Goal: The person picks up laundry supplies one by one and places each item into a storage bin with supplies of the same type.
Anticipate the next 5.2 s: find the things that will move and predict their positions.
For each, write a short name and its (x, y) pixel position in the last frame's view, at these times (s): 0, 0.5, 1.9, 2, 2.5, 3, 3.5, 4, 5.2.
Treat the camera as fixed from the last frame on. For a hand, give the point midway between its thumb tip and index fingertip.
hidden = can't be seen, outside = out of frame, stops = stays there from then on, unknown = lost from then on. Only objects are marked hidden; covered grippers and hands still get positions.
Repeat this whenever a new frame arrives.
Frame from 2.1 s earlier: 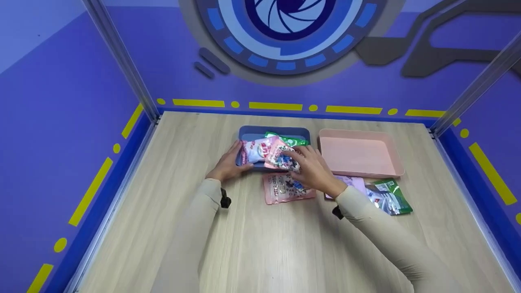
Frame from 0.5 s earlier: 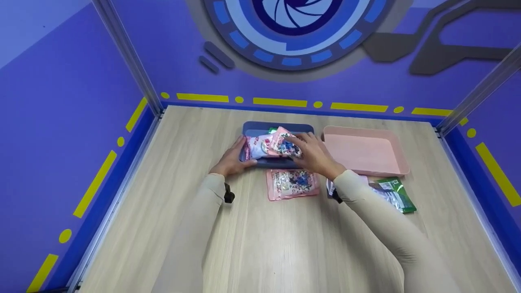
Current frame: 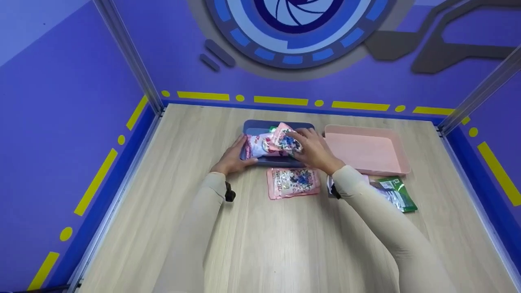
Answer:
right hand: (291, 147) (289, 146) (281, 142) (281, 142) (281, 143) (280, 144) (279, 144) (279, 145) (279, 149)

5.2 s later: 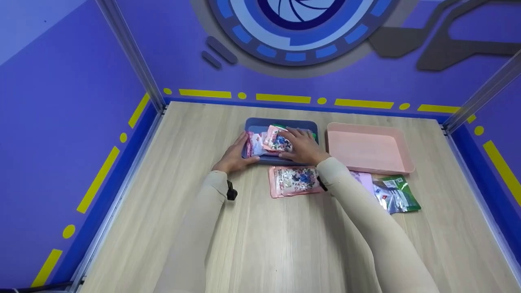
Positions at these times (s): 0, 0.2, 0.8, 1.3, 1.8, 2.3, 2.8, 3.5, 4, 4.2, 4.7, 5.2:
right hand: (281, 147) (281, 148) (283, 151) (284, 154) (285, 162) (285, 169) (286, 173) (285, 182) (285, 186) stops

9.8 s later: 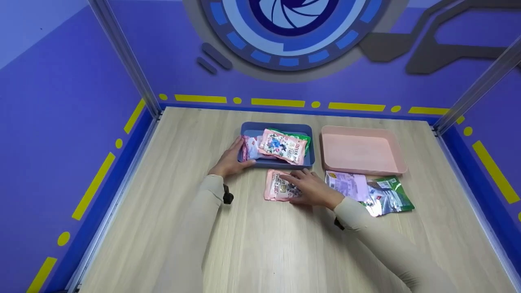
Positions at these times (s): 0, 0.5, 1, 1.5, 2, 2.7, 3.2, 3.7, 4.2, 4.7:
pink cartoon-printed laundry pouch: (289, 186) (289, 185) (288, 185) (288, 185) (288, 186) (289, 184) (288, 182) (287, 178) (286, 175) (286, 172)
right hand: (286, 191) (286, 191) (287, 193) (290, 195) (290, 194) (292, 193) (291, 189) (290, 183) (289, 180) (290, 177)

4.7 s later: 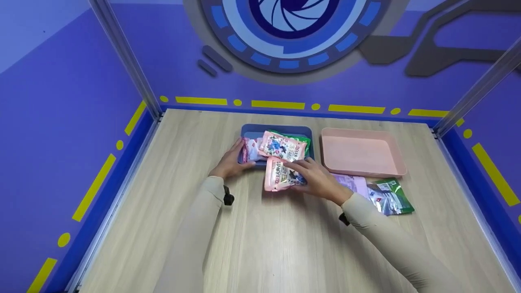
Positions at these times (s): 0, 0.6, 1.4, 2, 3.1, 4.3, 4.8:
pink cartoon-printed laundry pouch: (286, 174) (286, 171) (287, 166) (287, 161) (287, 153) (285, 144) (285, 142)
right hand: (290, 179) (291, 176) (291, 173) (291, 168) (292, 159) (292, 150) (290, 146)

